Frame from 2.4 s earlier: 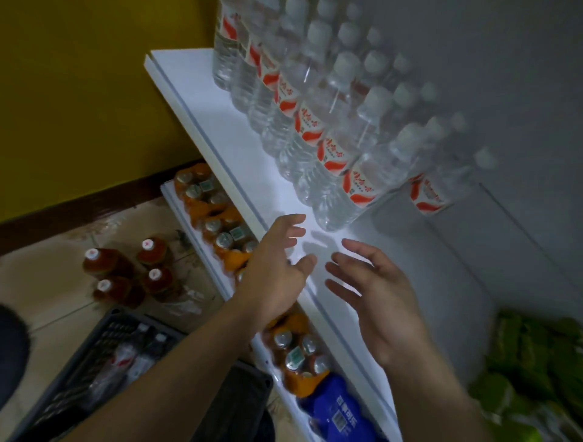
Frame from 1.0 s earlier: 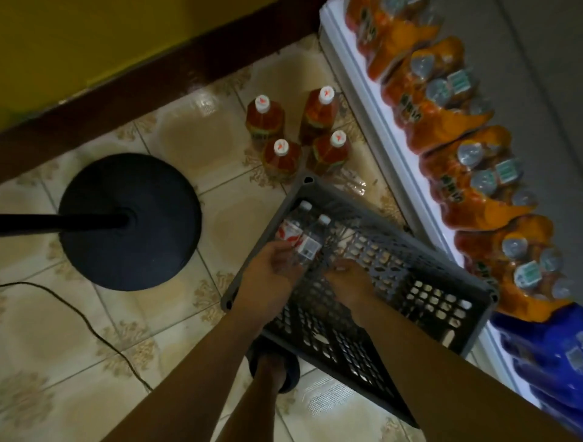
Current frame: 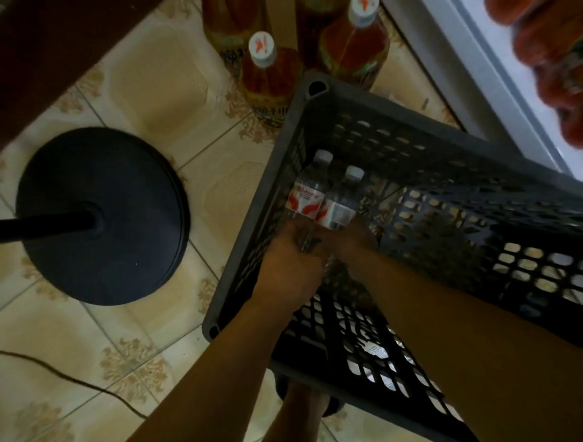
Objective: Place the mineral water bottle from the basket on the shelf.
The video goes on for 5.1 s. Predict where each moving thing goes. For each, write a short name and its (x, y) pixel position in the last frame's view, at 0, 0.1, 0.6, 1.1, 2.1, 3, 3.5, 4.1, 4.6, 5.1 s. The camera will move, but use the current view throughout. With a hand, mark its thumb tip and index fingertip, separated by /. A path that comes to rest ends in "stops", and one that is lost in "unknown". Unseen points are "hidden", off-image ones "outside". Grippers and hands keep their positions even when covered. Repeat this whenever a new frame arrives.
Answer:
clear water bottle with red and white label: (336, 214) (338, 214) (352, 253) hidden hidden hidden hidden hidden hidden hidden
left hand: (323, 241)/(317, 218) (326, 243)/(320, 219) (356, 237)/(341, 212) unknown
right hand: (309, 223)/(328, 214) (311, 226)/(330, 214) (336, 276)/(328, 239) unknown

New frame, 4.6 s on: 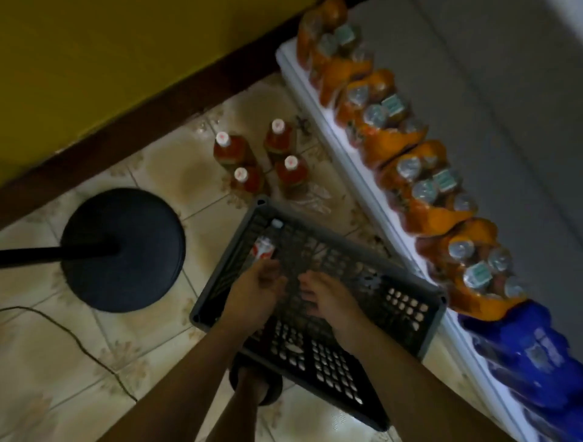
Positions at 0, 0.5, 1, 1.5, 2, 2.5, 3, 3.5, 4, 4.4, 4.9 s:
clear water bottle with red and white label: (262, 249) (262, 249) (265, 247) (277, 252) (318, 174) hidden hidden hidden hidden hidden hidden
left hand: (288, 276)/(281, 262) (261, 267)/(257, 256) (267, 270)/(256, 258) (289, 274)/(270, 249) (350, 213)/(316, 159) unknown
right hand: (304, 272)/(295, 282) (258, 255)/(262, 256) (252, 252)/(265, 251) (265, 267)/(271, 250) (274, 206)/(319, 153) unknown

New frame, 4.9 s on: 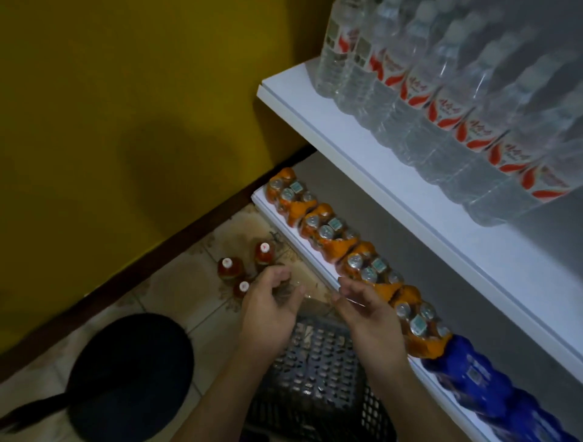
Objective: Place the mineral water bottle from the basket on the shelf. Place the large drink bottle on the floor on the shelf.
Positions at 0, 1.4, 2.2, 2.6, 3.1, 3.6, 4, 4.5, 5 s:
large amber energy drink bottle: (242, 290) (242, 290) (242, 288) (237, 270) (279, 188) hidden hidden hidden hidden
left hand: (304, 287)/(294, 271) (243, 276)/(245, 266) (226, 274)/(229, 263) (236, 260)/(243, 233) (279, 224)/(286, 142) unknown
right hand: (333, 295)/(335, 282) (246, 284)/(248, 278) (232, 281)/(241, 277) (226, 263)/(237, 261) (278, 158)/(297, 164) unknown

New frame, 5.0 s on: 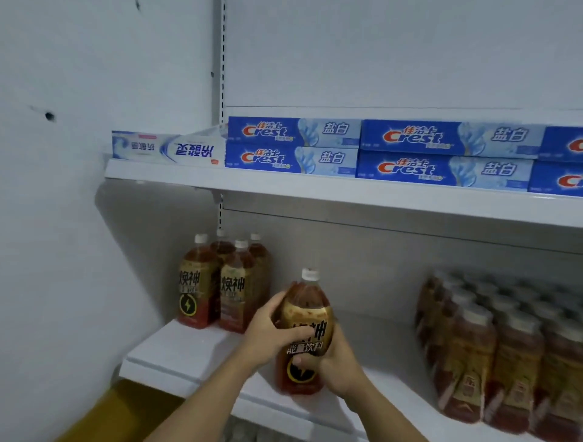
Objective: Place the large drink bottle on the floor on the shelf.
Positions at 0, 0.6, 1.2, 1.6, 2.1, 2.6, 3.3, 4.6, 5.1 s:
large amber energy drink bottle: (304, 335) (295, 292) (286, 276) (286, 279) (285, 271) stops
left hand: (310, 335)/(300, 291) (280, 327)/(280, 301) (280, 325)/(275, 293) (277, 325)/(272, 293) (276, 323)/(272, 294) (287, 325)/(285, 317) outside outside outside
right hand: (295, 371)/(312, 322) (284, 315)/(308, 287) (272, 301)/(299, 278) (274, 303)/(295, 279) (272, 311)/(308, 288) (301, 322)/(311, 308) outside outside outside

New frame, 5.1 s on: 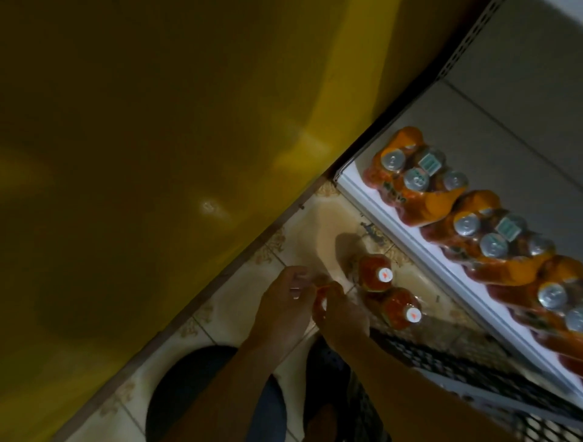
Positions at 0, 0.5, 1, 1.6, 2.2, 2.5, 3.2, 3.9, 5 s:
large amber energy drink bottle: (322, 301) (335, 317) outside hidden hidden hidden hidden hidden hidden
left hand: (312, 285)/(316, 274) (308, 316)/(304, 291) outside/(574, 296) unknown
right hand: (312, 304)/(327, 286) (334, 317)/(340, 309) outside unknown

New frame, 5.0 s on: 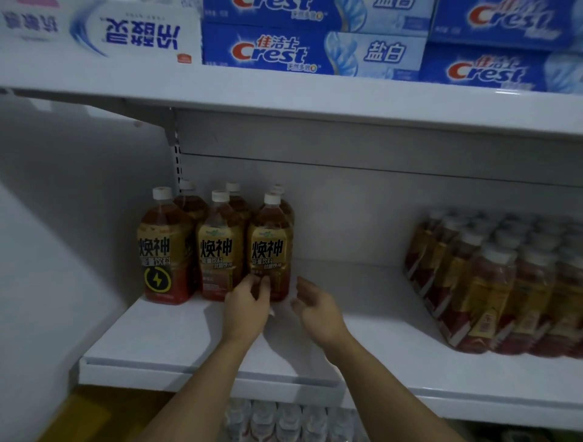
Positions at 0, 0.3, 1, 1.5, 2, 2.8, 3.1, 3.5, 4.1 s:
left hand: (266, 277)/(268, 290) (270, 297)/(273, 317) outside outside outside outside outside outside outside
right hand: (291, 297)/(288, 275) (318, 303)/(303, 281) outside outside outside outside outside outside outside

